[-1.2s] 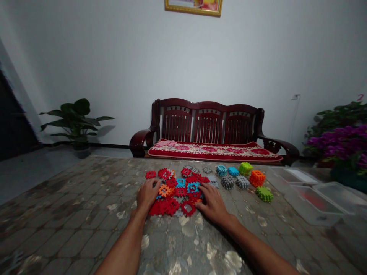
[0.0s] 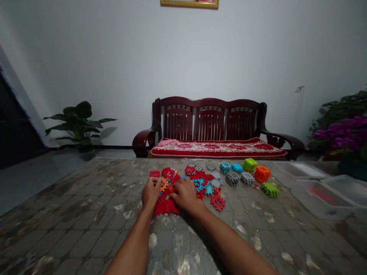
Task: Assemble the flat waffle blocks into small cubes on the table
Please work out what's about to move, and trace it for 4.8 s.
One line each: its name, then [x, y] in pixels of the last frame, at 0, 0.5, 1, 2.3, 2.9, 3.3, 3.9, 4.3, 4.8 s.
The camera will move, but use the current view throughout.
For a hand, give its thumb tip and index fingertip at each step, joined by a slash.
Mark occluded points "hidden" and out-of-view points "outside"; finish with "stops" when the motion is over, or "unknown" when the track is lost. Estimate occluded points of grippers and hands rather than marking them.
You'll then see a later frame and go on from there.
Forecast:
dark orange waffle block: hidden hidden [174, 184] [215, 186] [214, 185] [213, 184] [230, 187] [237, 192] [242, 191]
left hand: [160, 178]/[160, 182] [160, 178]/[160, 182] [160, 179]/[161, 182] [160, 180]/[160, 178] [162, 180]/[162, 178] [164, 183]/[164, 178] [166, 183]/[166, 179] [171, 189]/[168, 180] [169, 189]/[168, 177]
right hand: [171, 193]/[174, 190] [177, 189]/[175, 190] [180, 186]/[178, 187] [215, 188]/[215, 181] [212, 187]/[215, 178] [215, 187]/[214, 180] [234, 190]/[229, 185] [236, 195]/[239, 185] [243, 194]/[243, 187]

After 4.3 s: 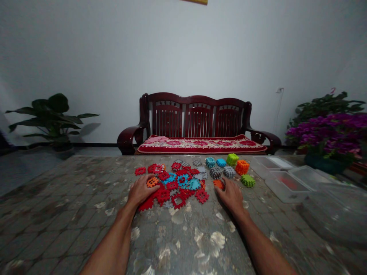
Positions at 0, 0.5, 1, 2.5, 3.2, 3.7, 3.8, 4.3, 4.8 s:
light orange waffle block: [153, 182] [151, 182] [152, 175] [176, 162] [186, 184] [185, 183] [185, 183] [186, 182] [231, 161]
left hand: [157, 185]/[154, 176] [154, 185]/[154, 174] [156, 174]/[156, 172] [181, 164]/[179, 159] [140, 171]/[138, 168] [147, 181]/[148, 177] stops
right hand: [218, 187]/[221, 178] [225, 186]/[225, 180] [228, 184]/[226, 177] [228, 184]/[222, 180] [215, 185]/[210, 179] [188, 189]/[185, 180] [189, 188]/[186, 180] [189, 188]/[187, 181] [229, 165]/[231, 160]

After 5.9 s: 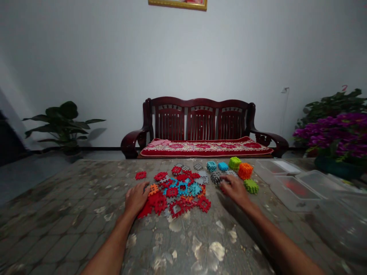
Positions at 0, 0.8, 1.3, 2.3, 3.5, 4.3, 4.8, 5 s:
red waffle block with four holes: [204, 204] [202, 209] [201, 213] stops
red open-frame waffle block: [177, 209] [177, 209] [168, 218] hidden [160, 208] stops
left hand: [147, 187]/[149, 184] [148, 188]/[150, 182] [147, 187]/[148, 182] [177, 203]/[177, 188] [136, 188]/[137, 185] stops
right hand: [221, 182]/[218, 178] [195, 199]/[191, 193] [197, 193]/[193, 182] [200, 190]/[196, 182] [201, 191]/[202, 180] [200, 191]/[201, 185] stops

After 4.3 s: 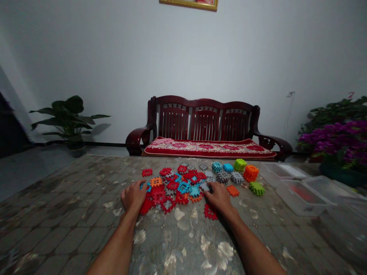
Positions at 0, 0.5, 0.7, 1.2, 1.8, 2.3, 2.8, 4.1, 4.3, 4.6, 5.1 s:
gray waffle block: [204, 186] [205, 186] [205, 187] [236, 171] [236, 174] hidden hidden [238, 176] stops
gray waffle block: hidden hidden hidden hidden hidden hidden hidden hidden [202, 184] [203, 184] [213, 176]
right hand: [206, 191]/[207, 184] [206, 191]/[207, 182] [206, 193]/[206, 183] [235, 173]/[242, 167] [241, 182]/[232, 167] [239, 182]/[226, 171] [241, 183]/[226, 171] [208, 181]/[199, 169] [208, 185]/[201, 175] [203, 189]/[205, 178] [215, 181]/[215, 172]

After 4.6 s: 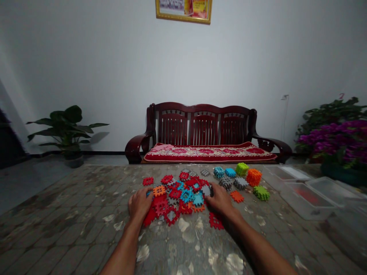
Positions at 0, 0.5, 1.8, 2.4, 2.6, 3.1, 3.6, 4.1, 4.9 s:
gray waffle block: [206, 190] [216, 181] [240, 179] [241, 179] [241, 179] [241, 179] [241, 179] [241, 179] hidden
gray waffle block: hidden hidden [214, 187] [214, 187] [214, 187] [213, 192] [214, 193] [214, 195] [237, 176]
right hand: [207, 196]/[208, 185] [218, 186]/[217, 178] [243, 183]/[240, 188] [229, 182]/[227, 188] [216, 193]/[212, 190] [216, 196]/[213, 196] [215, 195]/[214, 194] [218, 189]/[214, 187] [234, 178]/[238, 172]

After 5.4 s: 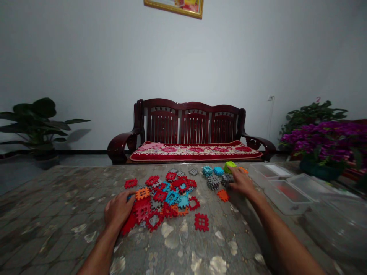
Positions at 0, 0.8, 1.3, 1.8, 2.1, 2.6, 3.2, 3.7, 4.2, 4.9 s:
gray waffle block: hidden hidden hidden hidden [191, 185] [198, 188] [198, 189] [217, 176] [227, 177] [228, 177]
right hand: [231, 183]/[226, 168] [234, 187]/[219, 174] [196, 188]/[188, 176] [185, 186]/[180, 175] [192, 192]/[184, 184] [198, 183]/[194, 182] [201, 196]/[199, 184] [216, 180]/[217, 171] [231, 178]/[232, 172] [222, 189]/[219, 190]

